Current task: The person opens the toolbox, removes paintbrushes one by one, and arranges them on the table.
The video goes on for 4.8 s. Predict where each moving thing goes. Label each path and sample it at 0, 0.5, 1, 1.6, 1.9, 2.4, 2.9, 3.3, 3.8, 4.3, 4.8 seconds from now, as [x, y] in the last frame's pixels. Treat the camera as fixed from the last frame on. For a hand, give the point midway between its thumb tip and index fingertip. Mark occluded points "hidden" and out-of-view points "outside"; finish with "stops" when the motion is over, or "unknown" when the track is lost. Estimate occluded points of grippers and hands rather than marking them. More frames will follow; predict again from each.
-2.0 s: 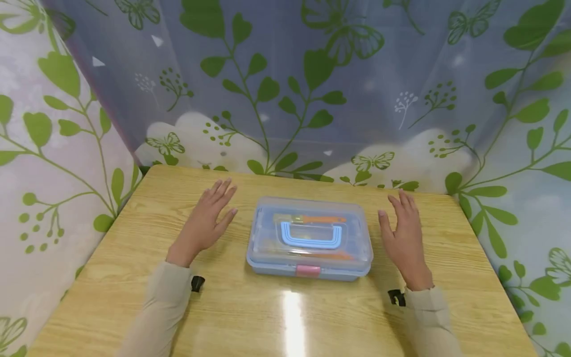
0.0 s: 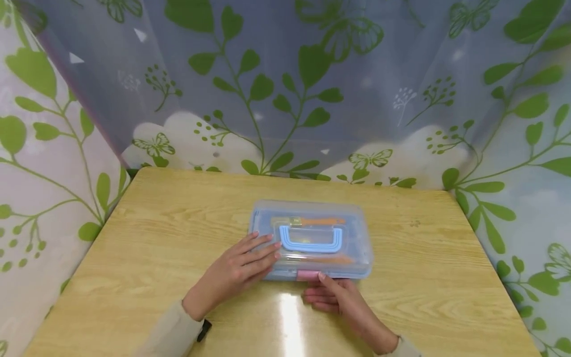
right hand: [312, 273] [312, 272] [308, 272] [311, 274] [310, 276] [312, 278] [318, 283] [316, 286] [320, 286] [341, 271] [351, 256]

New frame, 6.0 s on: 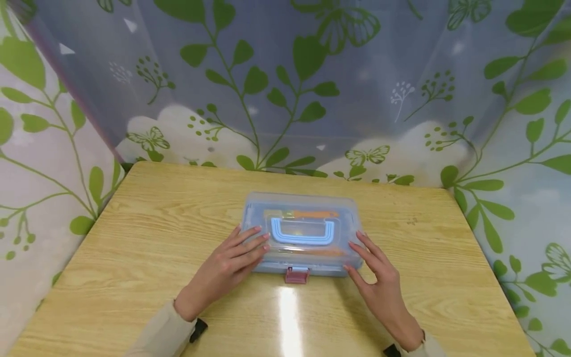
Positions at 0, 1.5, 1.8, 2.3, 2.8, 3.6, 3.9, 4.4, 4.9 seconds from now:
left hand: [267, 251] [261, 240] [254, 250] [238, 272] [233, 280] [239, 276] stops
right hand: [344, 252] [358, 246] [360, 239] [360, 227] [360, 211] [360, 193] [360, 187] [358, 178] [360, 169]

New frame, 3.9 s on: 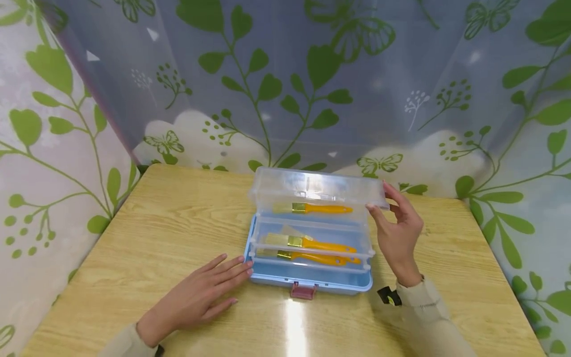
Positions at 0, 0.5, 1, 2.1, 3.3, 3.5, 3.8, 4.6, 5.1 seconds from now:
left hand: [248, 280] [250, 280] [250, 280] [249, 284] [248, 294] [247, 293] stops
right hand: [372, 194] [370, 185] [372, 176] [366, 187] [361, 194] [359, 195] [357, 199] stops

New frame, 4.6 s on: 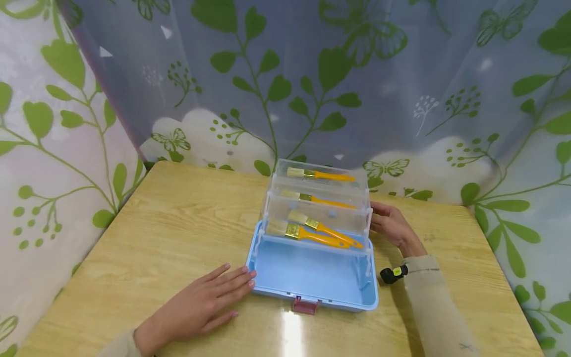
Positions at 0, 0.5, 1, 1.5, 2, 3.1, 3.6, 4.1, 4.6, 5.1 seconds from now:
right hand: [360, 207] [360, 205] [364, 204] [381, 198] [357, 215] [333, 222] [334, 226] stops

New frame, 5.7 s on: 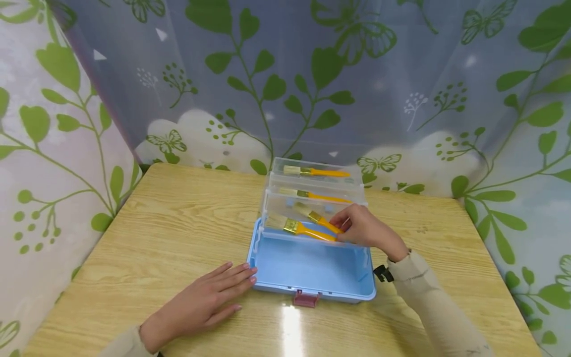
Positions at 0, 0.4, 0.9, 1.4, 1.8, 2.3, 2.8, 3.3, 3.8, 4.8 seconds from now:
medium orange-handled paintbrush: [326, 223] [325, 223] [328, 221] [333, 224] [337, 227] [352, 229] [372, 241] [387, 237] [393, 234] [383, 249]
right hand: [330, 229] [331, 229] [334, 227] [341, 229] [346, 233] [360, 237] [375, 247] [386, 244] [392, 243] [381, 254]

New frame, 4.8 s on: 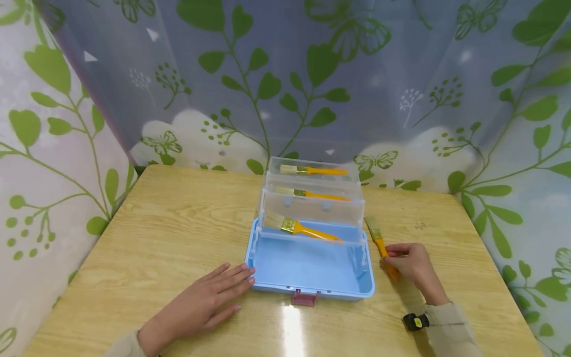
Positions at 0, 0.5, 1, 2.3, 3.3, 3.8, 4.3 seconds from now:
right hand: [379, 251] [375, 252] [376, 252] [367, 227] [326, 210] [319, 211] [317, 211]

